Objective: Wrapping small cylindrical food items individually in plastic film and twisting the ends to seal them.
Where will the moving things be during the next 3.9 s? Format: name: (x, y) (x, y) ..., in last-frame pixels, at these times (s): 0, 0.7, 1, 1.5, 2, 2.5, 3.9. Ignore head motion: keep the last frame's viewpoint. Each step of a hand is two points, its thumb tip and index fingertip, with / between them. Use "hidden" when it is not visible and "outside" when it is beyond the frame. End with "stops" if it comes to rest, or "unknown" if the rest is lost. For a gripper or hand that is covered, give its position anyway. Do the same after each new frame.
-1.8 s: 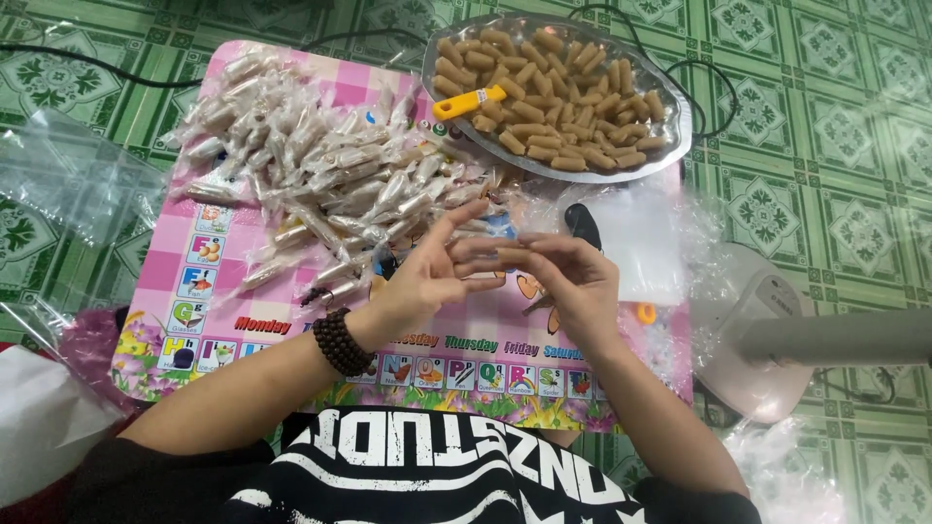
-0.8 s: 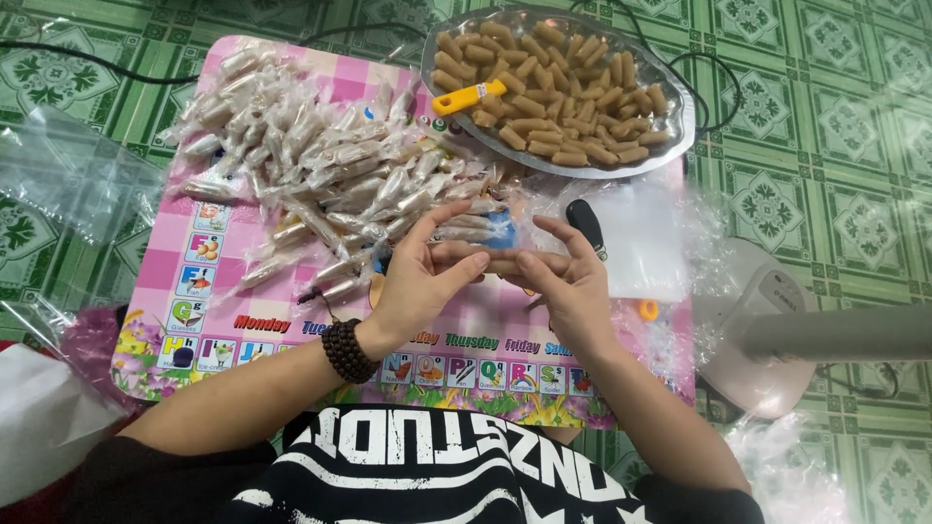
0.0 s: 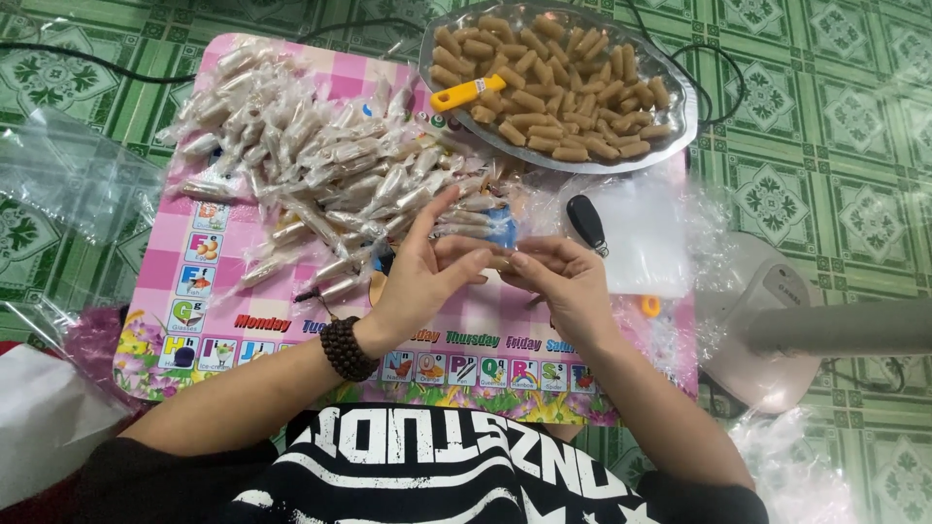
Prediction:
left hand: (489, 258)/(457, 186) (482, 256)/(460, 189) (488, 262)/(463, 190) (490, 267)/(460, 198) (492, 270)/(472, 204) (508, 270)/(512, 271) (485, 250)/(497, 246)
right hand: (517, 259)/(521, 243) (517, 257)/(511, 230) (508, 266)/(514, 239) (498, 271)/(506, 251) (504, 265)/(507, 252) (517, 262)/(524, 249) (551, 246)/(504, 231)

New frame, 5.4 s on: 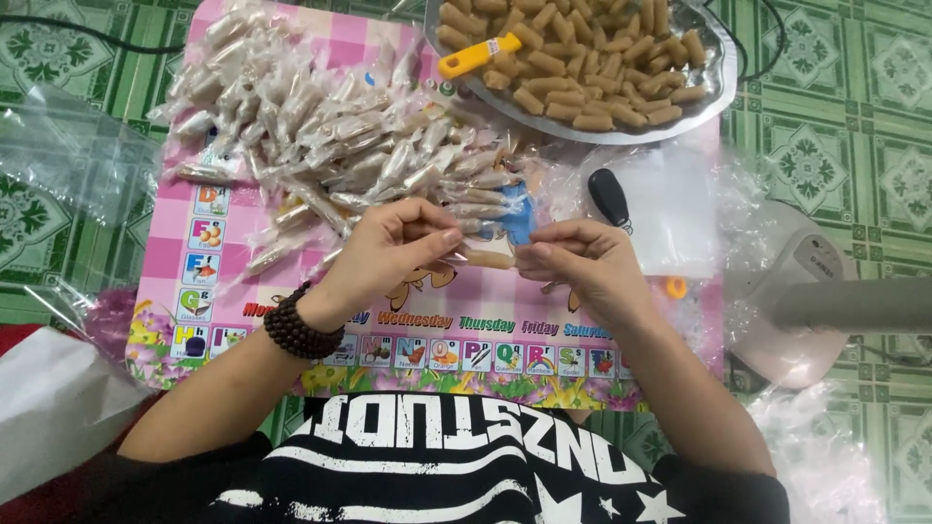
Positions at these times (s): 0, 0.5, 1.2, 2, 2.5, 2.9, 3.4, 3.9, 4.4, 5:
left hand: (457, 235)/(462, 225) (456, 232)/(458, 223) (455, 233)/(460, 225) (454, 239)/(455, 228) (458, 268)/(433, 168) (457, 253)/(434, 171) (462, 255)/(445, 171) (476, 261)/(430, 165) (483, 259)/(448, 172) (479, 261)/(473, 203)
right hand: (538, 249)/(536, 236) (541, 248)/(538, 236) (526, 255)/(524, 240) (519, 273)/(521, 226) (519, 270)/(522, 227) (511, 263)/(523, 229) (515, 262)/(543, 228) (504, 278)/(521, 214) (495, 265)/(491, 258) (493, 277)/(491, 268)

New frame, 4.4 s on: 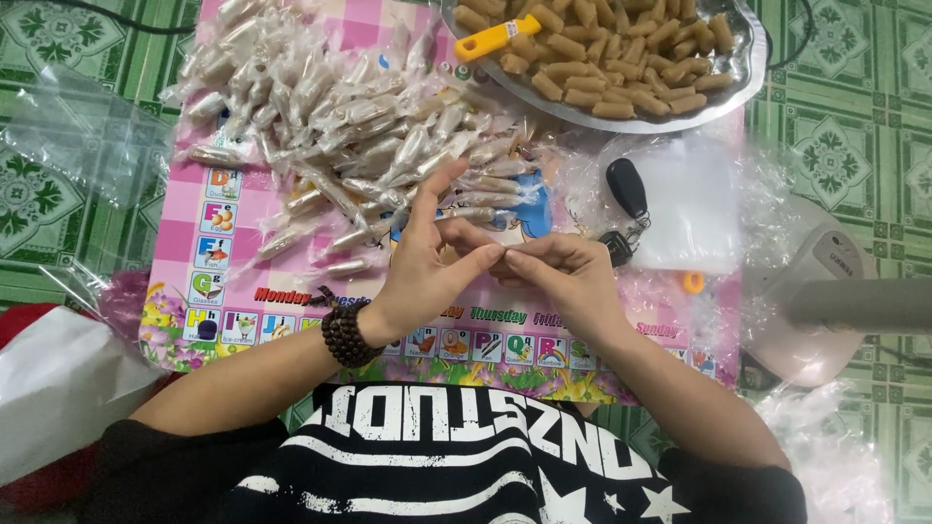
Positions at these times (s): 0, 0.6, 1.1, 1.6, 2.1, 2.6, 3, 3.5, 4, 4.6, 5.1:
brown cylindrical snack in clear plastic film: (504, 263) (500, 265) (508, 261) (505, 267) (502, 275) (508, 270) (511, 253) stops
left hand: (497, 252)/(463, 162) (492, 255)/(488, 194) (498, 258)/(460, 160) (495, 259)/(474, 173) (489, 270)/(486, 191) (478, 264)/(471, 175) (475, 233)/(456, 159) (469, 221)/(476, 201) (469, 223)/(474, 206) (469, 227)/(478, 198) (461, 236)/(478, 197)
right hand: (509, 259)/(504, 251) (507, 271)/(505, 262) (518, 257)/(516, 244) (512, 261)/(525, 228) (506, 273)/(521, 236) (538, 254)/(545, 210) (553, 237)/(573, 196) (557, 231)/(579, 191) (556, 230)/(582, 187) (559, 230)/(585, 193) (556, 229)/(583, 198)

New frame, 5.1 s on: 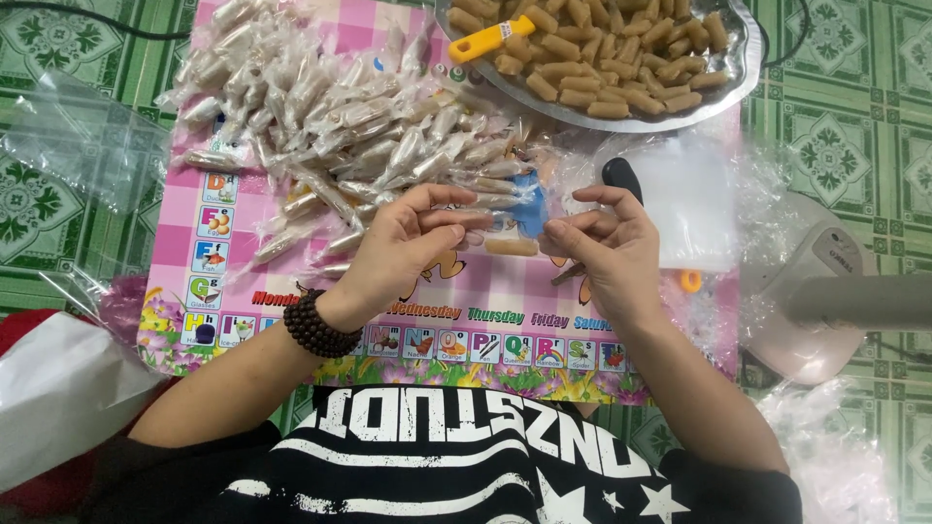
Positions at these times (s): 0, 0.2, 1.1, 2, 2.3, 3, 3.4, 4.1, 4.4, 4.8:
brown cylindrical snack in clear plastic film: (511, 246) (508, 247) (506, 248) (519, 254) (521, 256) (507, 262) (502, 266) stops
left hand: (458, 235)/(474, 196) (456, 235)/(471, 191) (458, 217)/(469, 206) (501, 255)/(512, 247) (502, 256)/(511, 250) (499, 267)/(503, 260) (493, 265)/(500, 258) (481, 264)/(473, 256) (487, 273)/(464, 258) (494, 269)/(480, 264)
right hand: (553, 227)/(580, 197) (545, 229)/(576, 195) (547, 231)/(573, 195) (535, 236)/(554, 204) (533, 244)/(552, 208) (510, 277)/(505, 255) (506, 273)/(503, 263) stops

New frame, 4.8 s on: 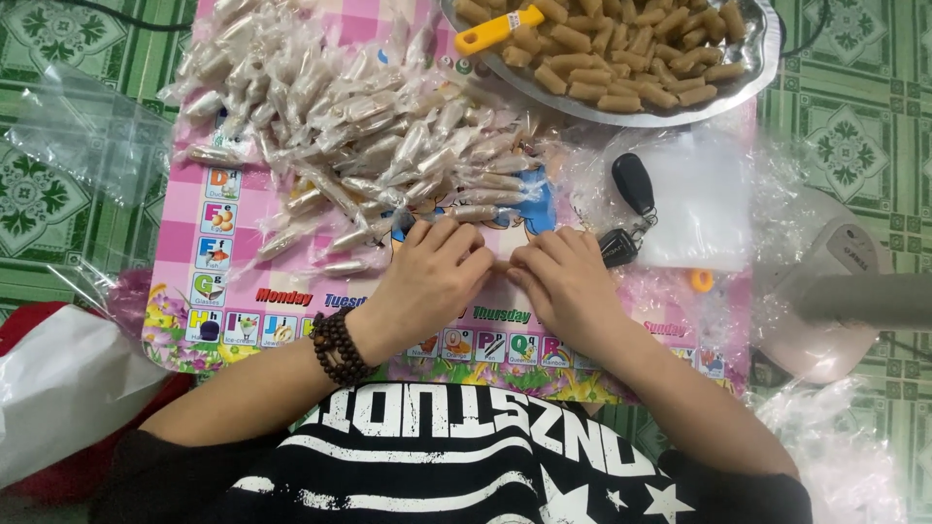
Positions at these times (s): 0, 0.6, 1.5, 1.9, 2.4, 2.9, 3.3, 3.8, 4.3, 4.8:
brown cylindrical snack in clear plastic film: (501, 265) (500, 261) (499, 252) (493, 246) (495, 238) (495, 236) (500, 233) (500, 235) (503, 258) (504, 269)
left hand: (496, 265)/(482, 260) (483, 252)/(489, 252) (487, 246)/(486, 245) (481, 240)/(484, 238) (485, 236)/(485, 236) (484, 230)/(478, 227) (488, 231)/(487, 227) (488, 226)/(487, 227) (500, 264)/(495, 249) (501, 275)/(495, 262)
right hand: (504, 270)/(506, 261) (507, 268)/(507, 259) (507, 259)/(505, 245) (513, 257)/(500, 241) (513, 247)/(501, 227) (505, 248)/(501, 229) (508, 244)/(503, 221) (503, 246)/(506, 223) (509, 266)/(504, 261) (512, 277)/(502, 270)

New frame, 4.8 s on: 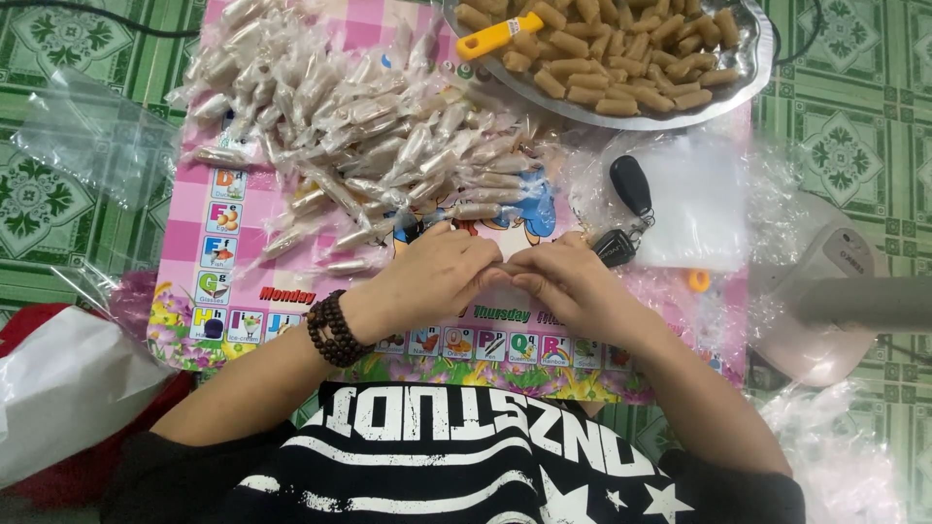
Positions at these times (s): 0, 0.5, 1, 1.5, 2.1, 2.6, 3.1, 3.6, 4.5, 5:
brown cylindrical snack in clear plastic film: (505, 269) (506, 271) (507, 266) (509, 266) (508, 252) (508, 256) (509, 258) (512, 260) (502, 289) (507, 271)
left hand: (503, 274)/(497, 262) (500, 274)/(494, 275) (484, 257)/(492, 241) (477, 237)/(492, 231) (505, 261)/(506, 239) (497, 257)/(509, 242) (499, 253)/(505, 250) (501, 259)/(507, 245) (494, 274)/(495, 280) (495, 256)/(499, 252)
right hand: (514, 277)/(504, 270) (511, 281)/(503, 278) (521, 273)/(507, 271) (532, 276)/(513, 272) (519, 264)/(511, 250) (516, 261)/(508, 251) (513, 268)/(504, 252) (514, 271)/(511, 240) (508, 320)/(500, 318) (513, 291)/(512, 243)

